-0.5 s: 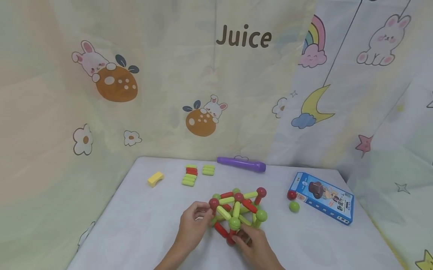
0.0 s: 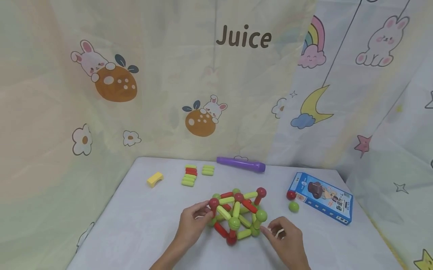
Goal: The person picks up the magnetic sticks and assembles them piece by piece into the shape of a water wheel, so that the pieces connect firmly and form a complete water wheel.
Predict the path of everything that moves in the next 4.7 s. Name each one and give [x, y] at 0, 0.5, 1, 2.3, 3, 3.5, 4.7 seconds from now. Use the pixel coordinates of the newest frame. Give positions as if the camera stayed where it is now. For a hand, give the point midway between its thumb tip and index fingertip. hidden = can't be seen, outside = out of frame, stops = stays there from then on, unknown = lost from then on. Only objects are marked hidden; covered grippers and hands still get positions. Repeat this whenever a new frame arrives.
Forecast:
green magnetic stick: [224, 213] [223, 205] [222, 201] [221, 198] hidden hidden [221, 199]
green magnetic stick: [188, 183] [188, 183] [188, 183] [233, 212] [240, 215] stops
left hand: [213, 208] [216, 201] [187, 185] [228, 214] [237, 217] [237, 215] [186, 182]
right hand: [263, 229] [256, 230] [251, 231] [250, 230] [249, 230] [249, 229] [249, 233]

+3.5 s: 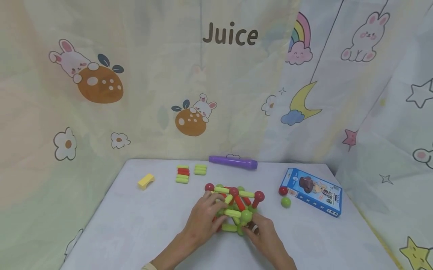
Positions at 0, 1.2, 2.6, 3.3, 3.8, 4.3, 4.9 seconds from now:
red and green magnetic wheel structure: [233, 209] [232, 209] [221, 212] [222, 212] [222, 211] [223, 211] [231, 222]
green magnetic stick: hidden [214, 199] [203, 193] [204, 193] [204, 193] [205, 190] [209, 209]
green magnetic stick: [233, 213] [232, 214] [208, 214] hidden hidden hidden [226, 228]
green magnetic stick: [182, 181] [182, 181] [187, 186] [227, 222] [233, 223] [231, 222] [250, 223]
left hand: [230, 214] [178, 183] [184, 190] [225, 227] [231, 226] [223, 210] [212, 218]
right hand: [243, 227] [243, 231] [219, 248] [241, 230] [241, 229] [243, 229] [259, 214]

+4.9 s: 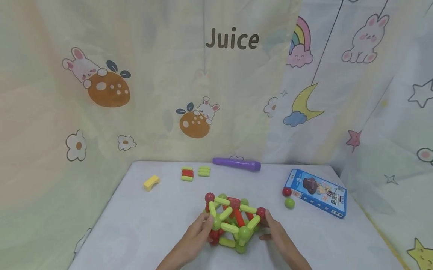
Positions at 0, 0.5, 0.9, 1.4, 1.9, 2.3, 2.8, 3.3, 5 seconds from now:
red and green magnetic wheel structure: [234, 222] [234, 223] [235, 222] [235, 212] [234, 207] [233, 209] stops
green magnetic stick: [212, 209] [214, 214] [214, 215] [211, 217] [210, 219] hidden hidden hidden hidden
green magnetic stick: [230, 228] [234, 231] [234, 234] [230, 237] stops
green magnetic stick: [254, 223] [256, 222] [257, 224] [253, 230] [249, 231] stops
left hand: [215, 217] [206, 200] [214, 204] [212, 191] [213, 191] [215, 197] [202, 194] [220, 206] [214, 207]
right hand: [262, 214] [263, 203] [256, 205] [251, 201] [250, 202] [248, 207] [266, 195] [252, 212] [252, 208]

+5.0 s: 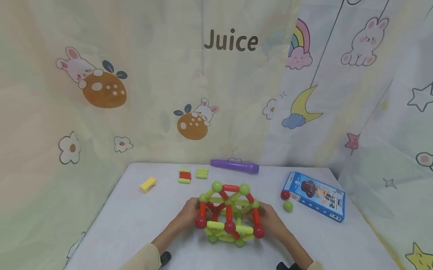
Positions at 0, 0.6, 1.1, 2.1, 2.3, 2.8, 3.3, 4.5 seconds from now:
green magnetic stick: [184, 181] [184, 181] [184, 181] [184, 181] [184, 181] [184, 181] [184, 181] [190, 189]
left hand: [212, 210] [208, 197] [208, 200] [208, 201] [207, 210] [210, 209] [182, 183] [187, 190]
right hand: [250, 211] [261, 202] [259, 200] [261, 203] [260, 214] [255, 213] [265, 215] [265, 216]

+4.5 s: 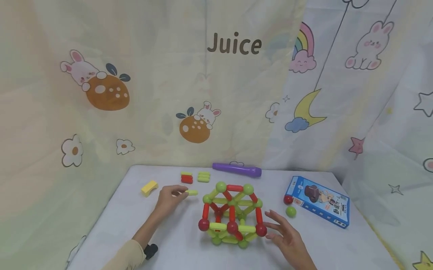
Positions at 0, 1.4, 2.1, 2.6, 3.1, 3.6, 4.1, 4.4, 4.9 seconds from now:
green magnetic stick: [191, 193] [226, 215] [232, 218] [228, 218] stops
left hand: [188, 194] [225, 211] [231, 215] [229, 214] [229, 216] [226, 213] [200, 199] [184, 184] [184, 184]

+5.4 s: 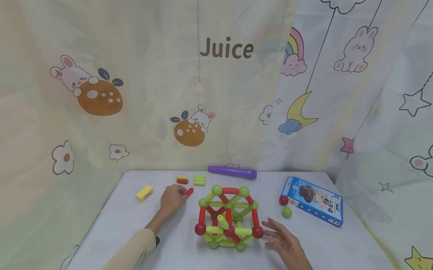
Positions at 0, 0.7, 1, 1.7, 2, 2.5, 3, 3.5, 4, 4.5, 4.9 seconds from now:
red magnetic stick: [189, 192] [208, 205] [214, 205] [218, 201] stops
green magnetic ball: [287, 212] [287, 212] [287, 212] [287, 212] [287, 212] [287, 212] [287, 212] [287, 212] [286, 212] [272, 214] [224, 222]
left hand: [187, 195] [206, 208] [213, 208] [219, 206] [221, 206] [209, 212] [206, 218] stops
right hand: [267, 227] [266, 227] [266, 227] [264, 226] [263, 226] [269, 223] [272, 223] [289, 210] [287, 215] [271, 218] [224, 225]

